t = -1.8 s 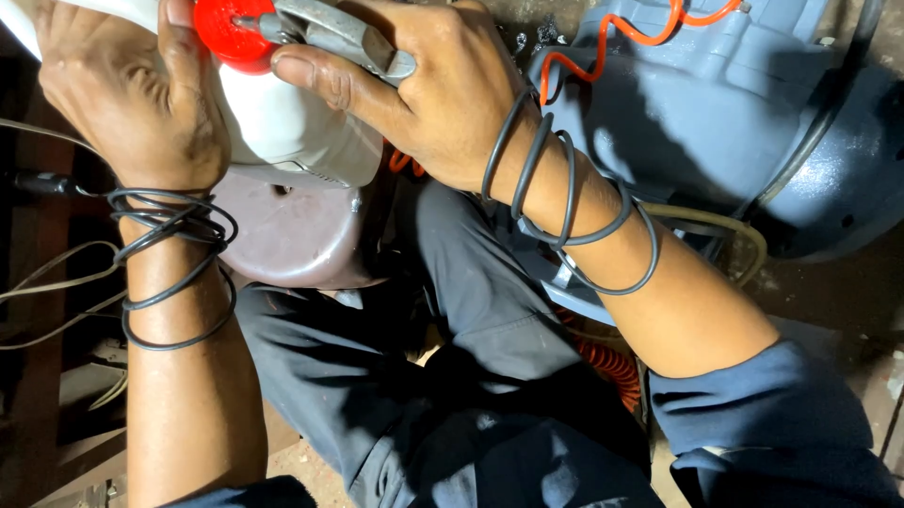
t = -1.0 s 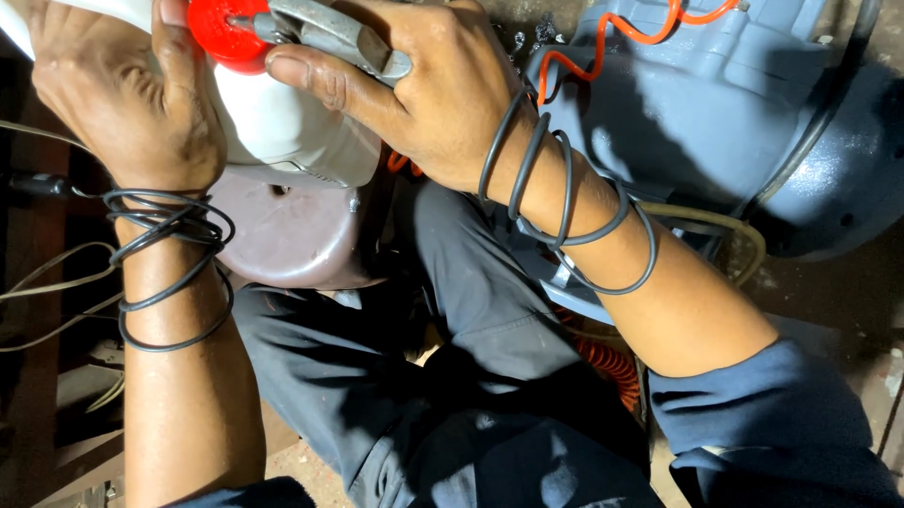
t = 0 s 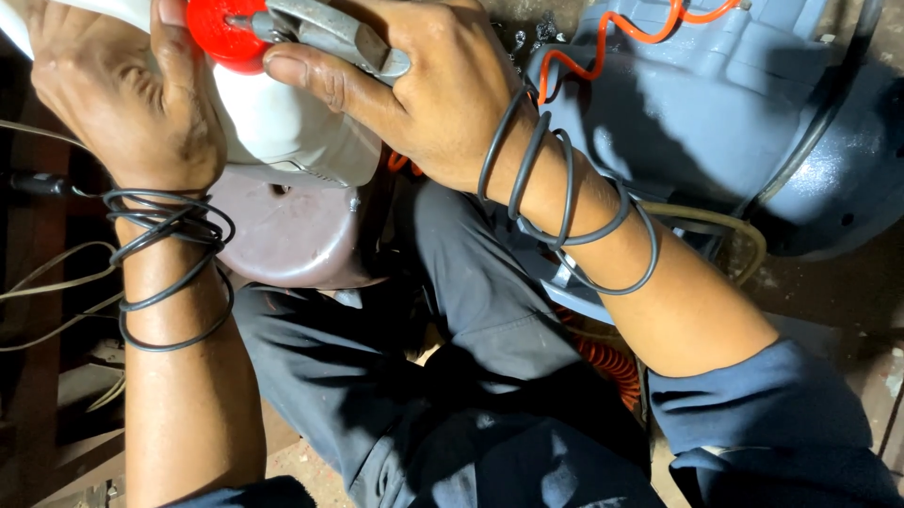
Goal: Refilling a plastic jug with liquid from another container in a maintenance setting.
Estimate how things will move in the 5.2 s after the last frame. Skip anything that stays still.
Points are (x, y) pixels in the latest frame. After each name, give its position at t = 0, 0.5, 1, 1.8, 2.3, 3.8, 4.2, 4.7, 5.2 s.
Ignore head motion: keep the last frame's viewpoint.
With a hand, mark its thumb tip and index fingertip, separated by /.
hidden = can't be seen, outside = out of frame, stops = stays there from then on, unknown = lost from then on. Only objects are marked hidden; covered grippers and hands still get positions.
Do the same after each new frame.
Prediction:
metal air blow gun: (328, 31) (325, 31) (325, 31) (323, 38) (322, 37) (316, 38) (315, 37) (350, 41) (356, 43)
left hand: outside/(150, 53) outside/(147, 58) outside/(149, 68) (167, 1)/(151, 72) (171, 1)/(147, 81) (161, 1)/(145, 18) outside/(149, 53) (190, 11)/(167, 72) (199, 6)/(164, 73)
right hand: (281, 73)/(290, 19) (278, 75)/(288, 10) (280, 75)/(291, 21) (299, 119)/(291, 16) (301, 103)/(302, 5) (271, 80)/(271, 16) (269, 79)/(271, 13) (307, 78)/(315, 49) (321, 79)/(320, 65)

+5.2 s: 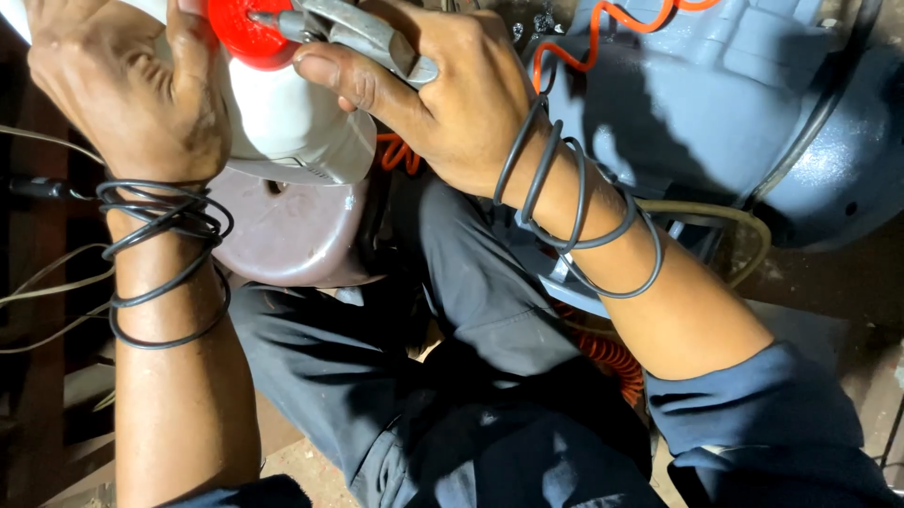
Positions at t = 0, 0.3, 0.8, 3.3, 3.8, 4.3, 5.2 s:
white plastic jug with red cap: (237, 72) (238, 73) (235, 73) hidden hidden (213, 92) (220, 80)
metal air blow gun: (355, 34) (354, 31) (350, 31) (259, 114) (303, 45) (307, 55) (314, 54)
right hand: (319, 70)/(317, 57) (316, 77)/(319, 47) (312, 73)/(318, 46) (320, 130)/(265, 64) (302, 46)/(296, 14) (287, 65)/(308, 48) (294, 74)/(302, 33)

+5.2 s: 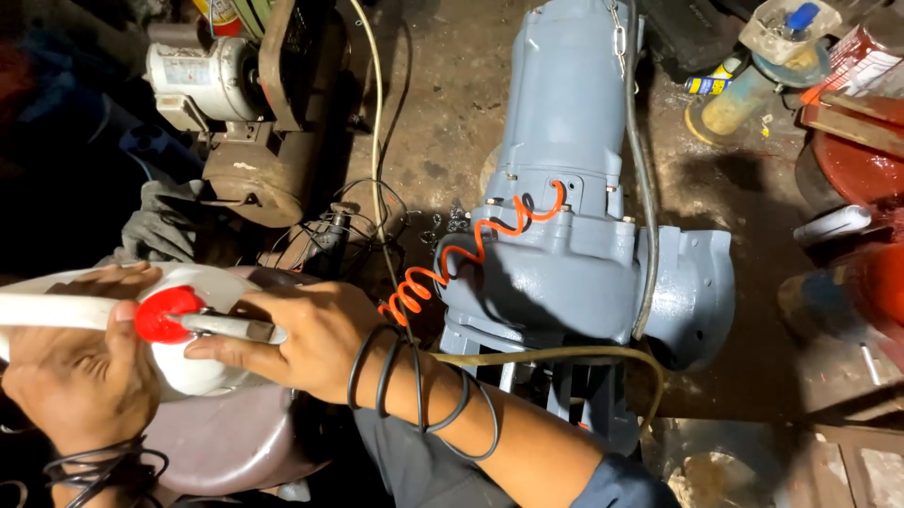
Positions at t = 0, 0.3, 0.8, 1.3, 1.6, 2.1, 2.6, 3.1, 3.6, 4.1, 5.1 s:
white plastic jug with red cap: (153, 332) (172, 327) (174, 336) (188, 324) (190, 320) (185, 320) (171, 329) (166, 337) (169, 337) (169, 329) (165, 327)
metal air blow gun: (230, 326) (245, 307) (257, 302) (265, 296) (264, 296) (263, 296) (251, 297) (264, 286) (268, 285) (259, 295) (261, 288)
left hand: (132, 297)/(145, 276) (144, 290)/(143, 277) (151, 298)/(148, 260) (162, 284)/(163, 283) (161, 282)/(156, 296) (162, 281)/(166, 263) (146, 282)/(155, 261) (158, 285)/(149, 278) (175, 282)/(152, 301) (166, 279)/(156, 274) (165, 276)/(147, 288)
right hand: (210, 354)/(222, 306) (218, 337)/(244, 302) (234, 328)/(253, 326) (241, 321)/(254, 316) (243, 323)/(257, 315) (243, 320)/(251, 316) (226, 325)/(253, 312) (216, 316)/(268, 322) (228, 309)/(264, 321) (219, 322)/(268, 331) (215, 321)/(274, 326)

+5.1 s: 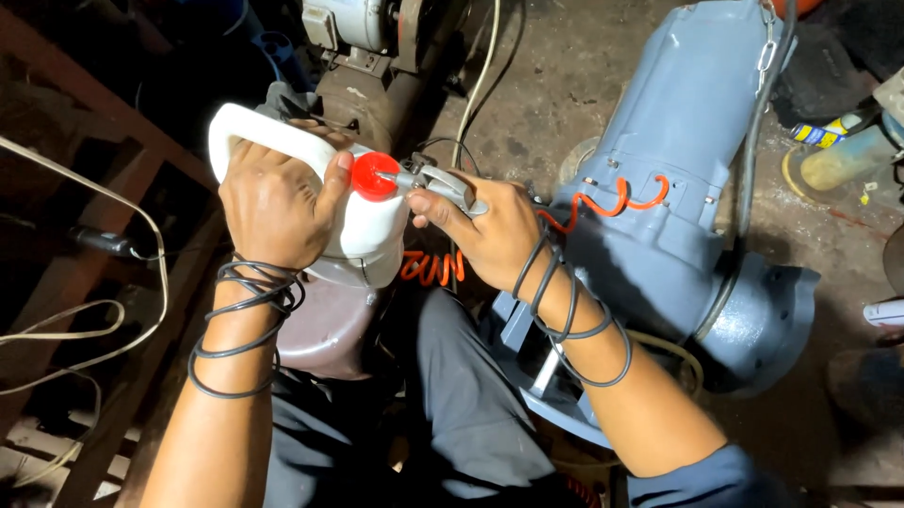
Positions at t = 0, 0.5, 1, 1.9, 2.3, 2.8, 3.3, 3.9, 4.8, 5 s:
right hand: (404, 198)/(432, 223) (419, 200)/(422, 209) (422, 200)/(422, 206) (440, 205)/(432, 200) (437, 203)/(431, 200) (440, 203)/(434, 199) (440, 203)/(433, 199) (432, 201)/(431, 204) stops

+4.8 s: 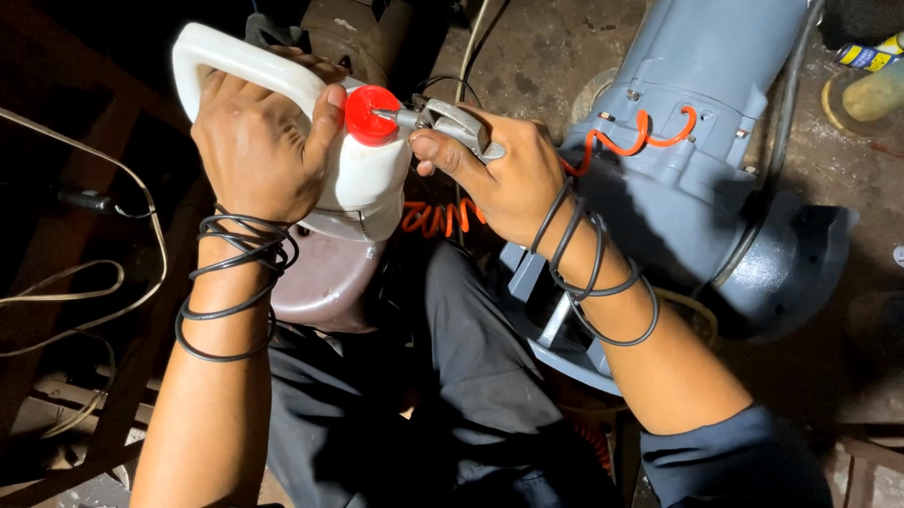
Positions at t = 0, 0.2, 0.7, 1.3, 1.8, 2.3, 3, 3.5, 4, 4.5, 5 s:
left hand: (335, 88)/(306, 107) (333, 86)/(304, 110) (327, 87)/(310, 95) (324, 87)/(300, 99) (326, 87)/(295, 112) (332, 85)/(302, 102) (334, 88)/(309, 96) (333, 86)/(323, 85) (334, 85)/(326, 82) (335, 86)/(337, 73) (334, 86)/(332, 73)

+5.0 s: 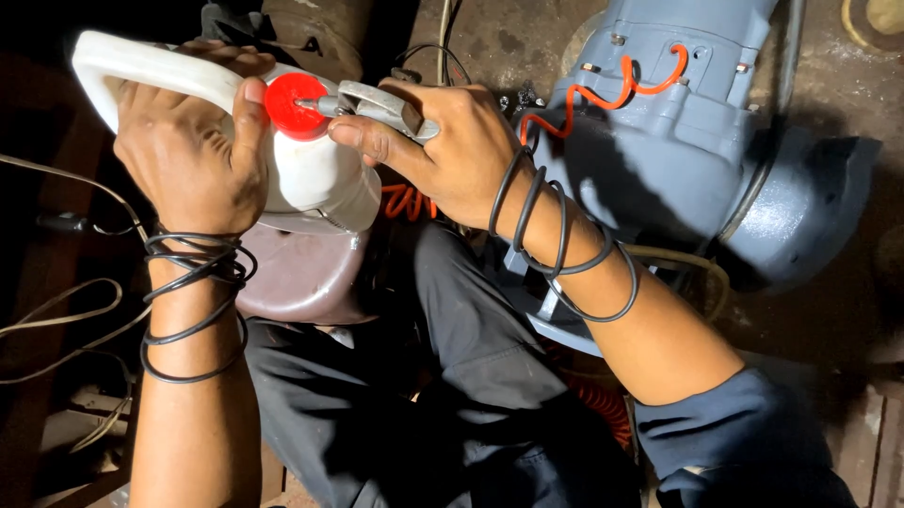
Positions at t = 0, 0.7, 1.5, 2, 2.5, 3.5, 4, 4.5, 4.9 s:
white plastic jug with red cap: (270, 137) (268, 138) (265, 138) (264, 139) (262, 137) (267, 138) (265, 148) (263, 146) (272, 163)
metal air blow gun: (376, 107) (369, 107) (369, 107) (367, 106) (365, 105) (367, 104) (358, 110) (353, 105) (358, 123)
left hand: (257, 81)/(256, 67) (255, 82)/(260, 68) (249, 80)/(255, 70) (247, 80)/(255, 68) (247, 80)/(254, 67) (248, 81)/(250, 75) (253, 88)/(255, 74) (251, 86)/(255, 76) (266, 104)/(254, 101)
right hand: (343, 134)/(355, 131) (336, 135)/(351, 134) (334, 134)/(349, 134) (332, 133)/(351, 135) (331, 133)/(350, 132) (332, 132)/(350, 135) (327, 133)/(351, 143) (313, 126)/(354, 153) (319, 142)/(356, 163)

